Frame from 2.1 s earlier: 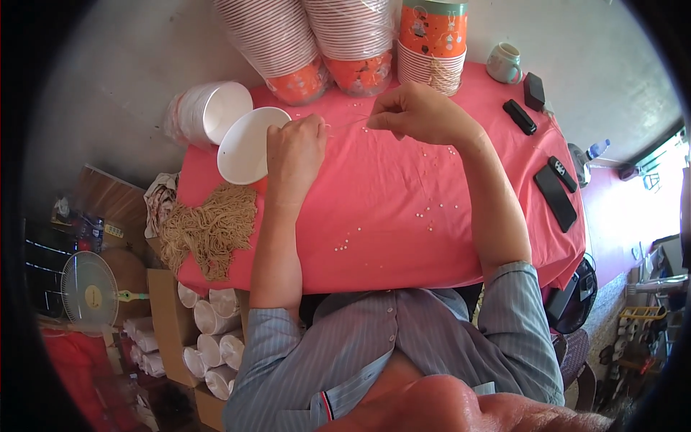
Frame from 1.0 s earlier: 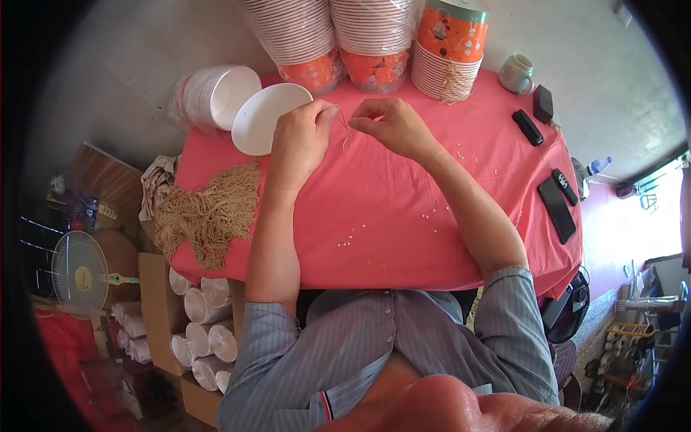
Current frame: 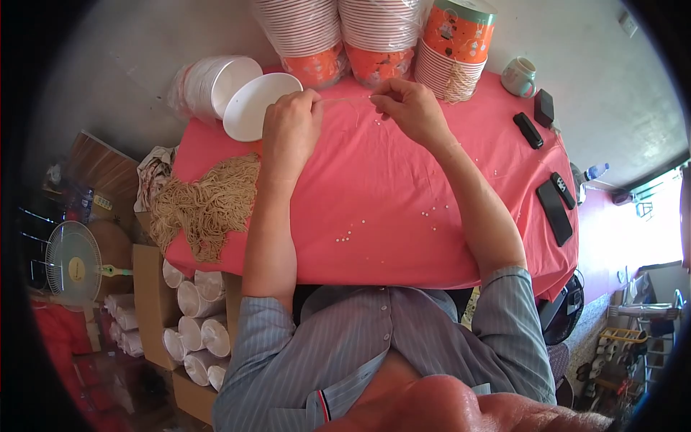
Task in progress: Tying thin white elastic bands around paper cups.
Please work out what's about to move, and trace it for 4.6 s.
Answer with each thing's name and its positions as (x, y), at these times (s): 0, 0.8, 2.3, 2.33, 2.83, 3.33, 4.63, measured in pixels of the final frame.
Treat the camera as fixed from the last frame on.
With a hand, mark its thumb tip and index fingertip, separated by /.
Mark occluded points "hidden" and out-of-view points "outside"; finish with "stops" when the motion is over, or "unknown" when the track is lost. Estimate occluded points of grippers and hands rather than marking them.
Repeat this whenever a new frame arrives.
orange paper cup with white interior: (257, 109) (267, 107) (306, 132) (306, 132) (265, 108) stops
thin beige string: (345, 99) (340, 116) (331, 105) (331, 105) (339, 111) (340, 112) (346, 118)
left hand: (320, 102)/(315, 100) (335, 114)/(335, 113) (322, 85)/(324, 88) (322, 86)/(324, 88) (330, 105)/(328, 103) (331, 111)/(329, 105) (334, 120)/(335, 111)
right hand: (377, 100)/(377, 100) (346, 108)/(339, 110) (345, 114)/(345, 113) (346, 113)/(345, 112) (354, 104)/(352, 100) (350, 102)/(346, 104) (352, 104)/(346, 107)

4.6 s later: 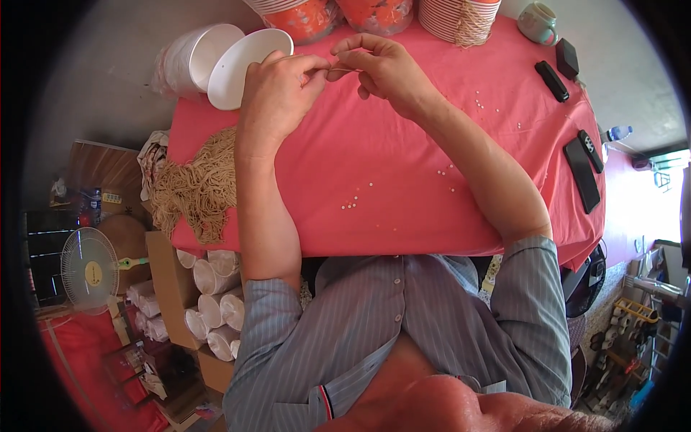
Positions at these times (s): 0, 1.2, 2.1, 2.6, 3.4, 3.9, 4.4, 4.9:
orange paper cup with white interior: (240, 72) (237, 76) (242, 71) (256, 60) (254, 68) (258, 67) (260, 64) (262, 54)
left hand: (324, 72)/(325, 63) (323, 72)/(325, 65) (326, 72)/(320, 71) (327, 72)/(322, 69) (330, 64)/(324, 62) (339, 67)/(332, 62) (340, 66)/(333, 65) (334, 50)/(335, 48)
right hand: (344, 52)/(337, 57) (339, 68)/(336, 64) (339, 64)/(340, 53) (339, 62)/(342, 50) (344, 54)/(346, 40) (346, 52)/(347, 37) (347, 53)/(349, 39) (340, 62)/(342, 46)

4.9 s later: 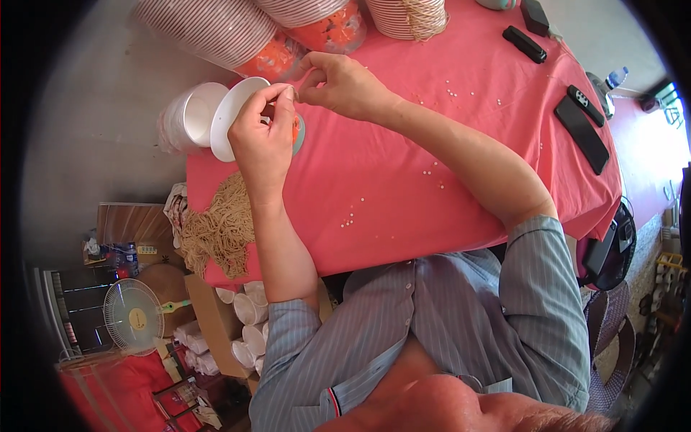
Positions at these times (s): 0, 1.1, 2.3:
left hand: (288, 91)/(290, 89) (301, 104)/(287, 105) (304, 92)/(299, 88)
right hand: (302, 97)/(302, 81) (307, 86)/(303, 68) (307, 80)/(306, 62)

